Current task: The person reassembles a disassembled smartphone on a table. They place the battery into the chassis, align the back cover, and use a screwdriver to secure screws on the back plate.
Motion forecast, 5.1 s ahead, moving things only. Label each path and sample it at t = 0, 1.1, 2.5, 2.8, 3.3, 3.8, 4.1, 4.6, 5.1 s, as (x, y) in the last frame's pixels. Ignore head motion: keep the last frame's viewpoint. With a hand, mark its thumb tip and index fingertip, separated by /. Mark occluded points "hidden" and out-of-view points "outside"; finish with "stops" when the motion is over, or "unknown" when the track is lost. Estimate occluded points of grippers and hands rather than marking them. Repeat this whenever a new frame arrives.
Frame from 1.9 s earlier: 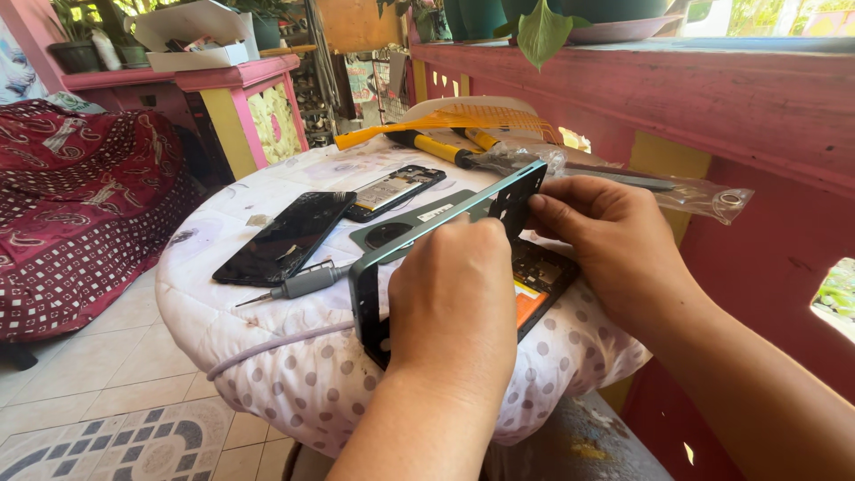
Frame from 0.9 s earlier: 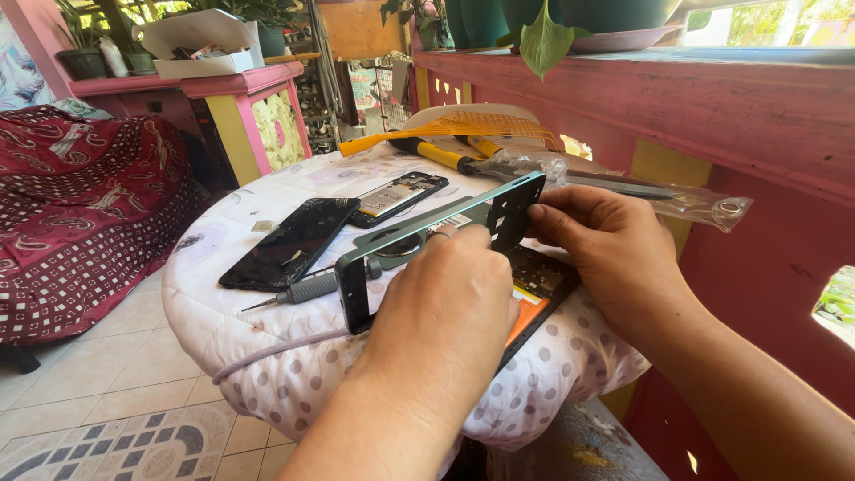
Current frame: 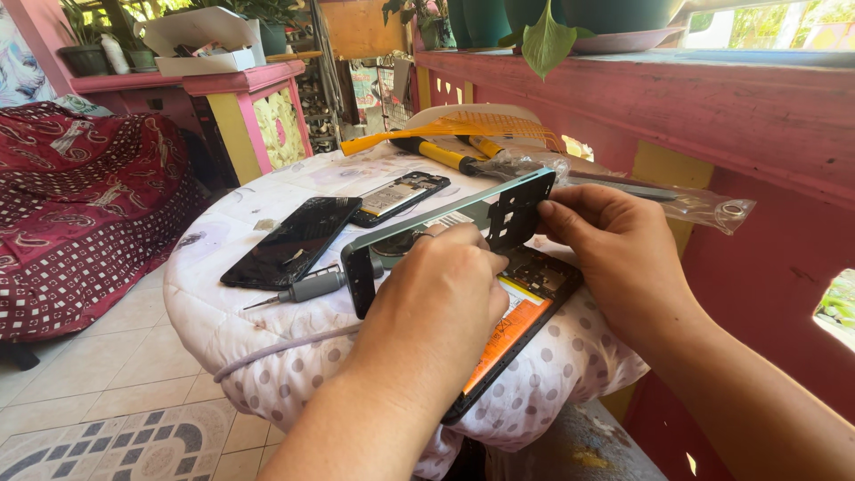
left hand: (495, 282)/(500, 280) (490, 278)/(491, 292) (477, 252)/(483, 261) (482, 245)/(488, 253) (487, 259)/(491, 267) (491, 253)/(495, 267) (490, 286)/(484, 284) (471, 273)/(482, 276) (489, 269)/(491, 273)
right hand: (547, 209)/(533, 206) (545, 209)/(531, 206) (543, 211)/(530, 208) (543, 212)/(528, 207) (541, 214)/(527, 209) (543, 213)/(528, 210) (541, 214)/(528, 208) (538, 215)/(526, 210) (530, 216)/(518, 215)

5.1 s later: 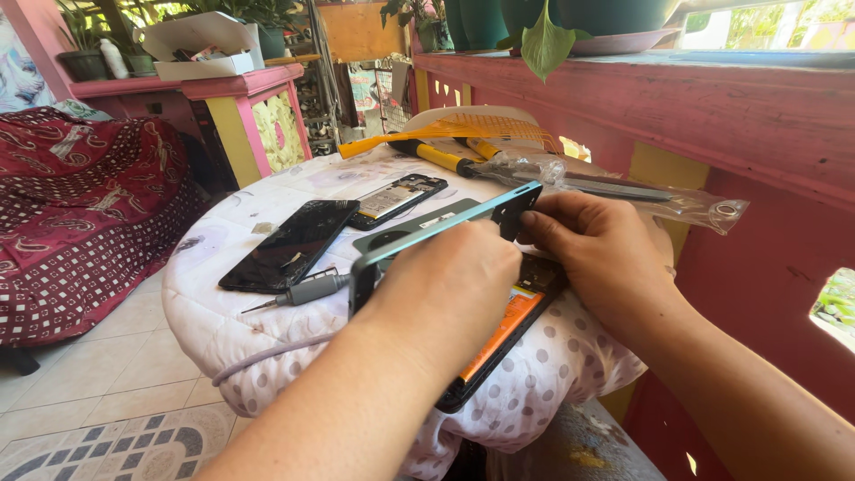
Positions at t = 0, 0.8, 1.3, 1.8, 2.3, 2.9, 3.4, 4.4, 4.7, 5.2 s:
teal phone mid-frame: (448, 224) (441, 229) (441, 227) (438, 229) (439, 233) (435, 230) (438, 232) (432, 248) (446, 241) (464, 232)
left hand: (485, 270)/(488, 274) (478, 283)/(477, 285) (471, 293)/(476, 293) (510, 274)/(506, 272) (476, 294)/(481, 298) (497, 299)/(489, 291) (526, 302)/(500, 291) (537, 295)/(528, 277) (511, 322)/(499, 323) (454, 237)/(425, 193)

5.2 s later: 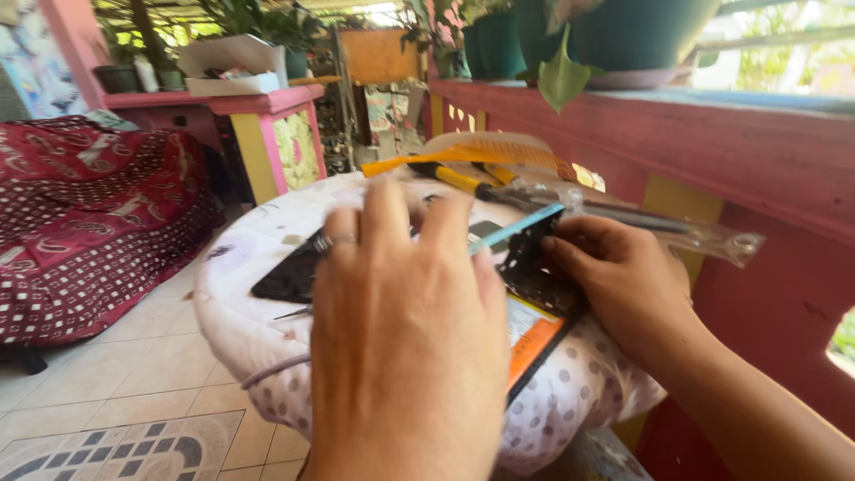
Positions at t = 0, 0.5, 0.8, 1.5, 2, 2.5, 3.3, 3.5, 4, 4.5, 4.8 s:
teal phone mid-frame: (484, 251) (488, 276) (498, 289) (516, 327) (520, 323) (512, 253) (489, 269) (493, 268) (503, 237) (515, 252) (527, 256)
phone body with orange battery: (524, 331) (524, 331) (524, 331) (514, 331) (515, 325) (506, 254) (485, 270) (490, 269) (499, 237) (508, 253) (520, 257)
left hand: (488, 257)/(461, 214) (484, 283)/(462, 278) (504, 291)/(479, 293) (545, 379)/(472, 290) (542, 400)/(455, 253) (431, 267)/(456, 276) (408, 291)/(434, 286) (414, 292)/(442, 290) (416, 276)/(448, 277) (442, 276)/(480, 271) (451, 289)/(476, 281)
right hand: (549, 246)/(543, 244) (577, 302)/(583, 267) (557, 322)/(538, 293) (629, 259)/(606, 262) (535, 228)/(537, 255) (602, 199)/(579, 213) (596, 267)/(554, 271) (595, 259)/(564, 267) (531, 238)/(513, 288) (538, 233)/(556, 296) (671, 192)/(631, 254)

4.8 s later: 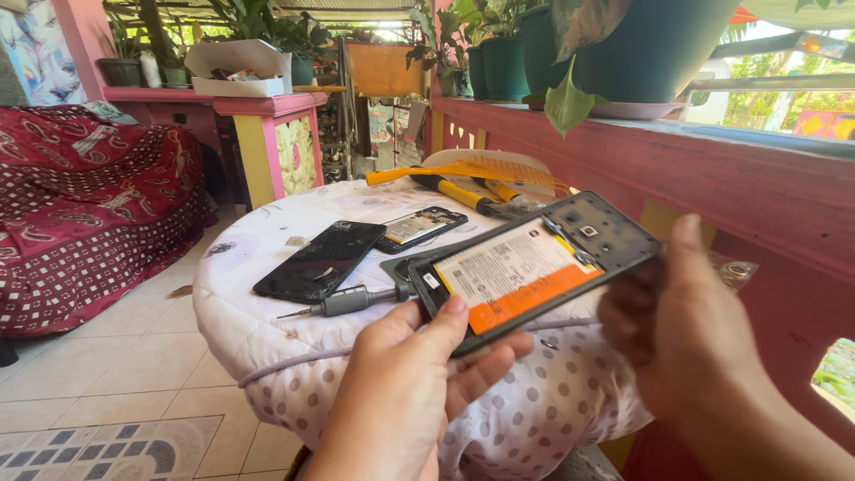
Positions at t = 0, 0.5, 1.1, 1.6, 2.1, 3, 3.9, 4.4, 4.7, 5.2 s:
teal phone mid-frame: (532, 271) (491, 281) (460, 319) (460, 303) (441, 320) (460, 305) (489, 299) (495, 295) stops
phone body with orange battery: (529, 271) (491, 281) (461, 322) (460, 305) (443, 322) (462, 308) (492, 305) (497, 298) stops
left hand: (456, 299)/(480, 293) (425, 311)/(425, 292) (419, 348)/(426, 296) (462, 318)/(440, 301) (423, 339)/(414, 302) (422, 336)/(405, 310) (516, 322)/(489, 295) (519, 302)/(484, 307) stops
right hand: (672, 217)/(631, 275) (615, 234)/(600, 216) (497, 322)/(485, 290) (484, 301)/(480, 294) (458, 335)/(452, 305) (527, 313)/(518, 278) (565, 298)/(552, 279) (574, 295)/(555, 275) (581, 290)/(561, 276) (571, 303)/(552, 287)

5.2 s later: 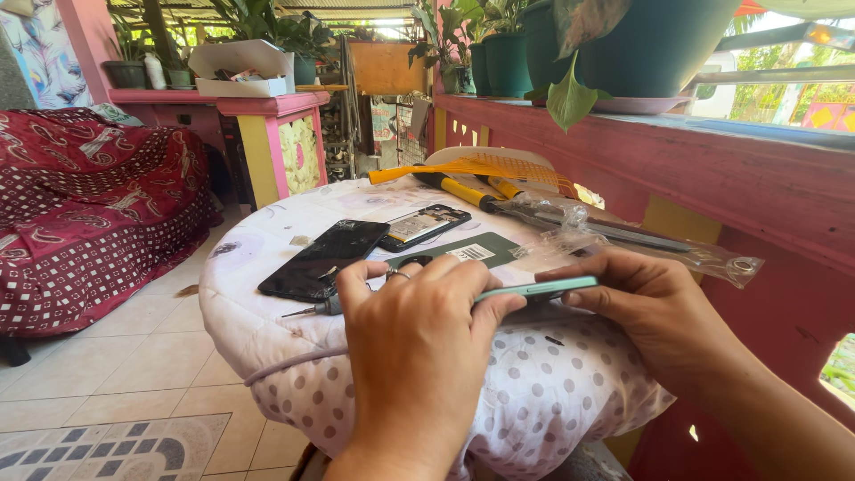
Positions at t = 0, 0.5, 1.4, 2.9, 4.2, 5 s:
teal phone mid-frame: (497, 293) (512, 267) (521, 298) (497, 324) (435, 326) (456, 322)
phone body with orange battery: (500, 295) (512, 267) (521, 298) (497, 324) (432, 326) (456, 322)
gray precision screwdriver: (333, 305) (333, 305) (333, 305) (354, 286) (308, 229) (384, 228)
left hand: (518, 300)/(482, 302) (480, 208)/(463, 244) (564, 353)/(453, 273) (348, 313)/(340, 314) (327, 242)/(299, 239) (408, 213)/(367, 209)
right hand: (573, 296)/(553, 280) (627, 218)/(579, 242) (560, 276)/(555, 313) (484, 405)/(444, 295) (402, 402)/(405, 294) (496, 351)/(480, 260)

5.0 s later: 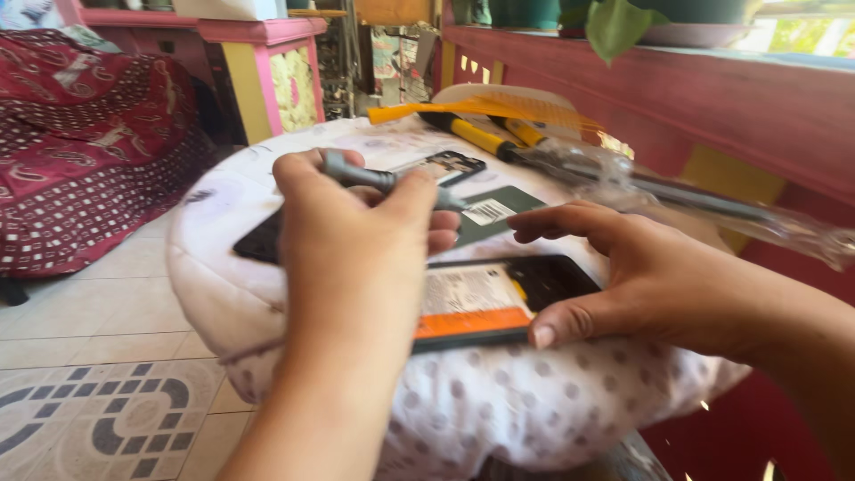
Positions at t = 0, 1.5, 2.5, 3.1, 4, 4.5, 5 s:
gray precision screwdriver: (387, 183) (446, 219) (446, 219) (449, 215) (451, 211) stops
left hand: (420, 163)/(365, 156) (468, 214)/(406, 184) (465, 214)/(407, 185) (474, 219)/(410, 184) (480, 211)/(417, 174) stops
right hand: (526, 341)/(505, 225) (546, 346)/(533, 238) (546, 345)/(533, 243) (544, 343)/(534, 244) (528, 257)/(522, 255) (532, 265)/(530, 250) (532, 265)/(531, 251)

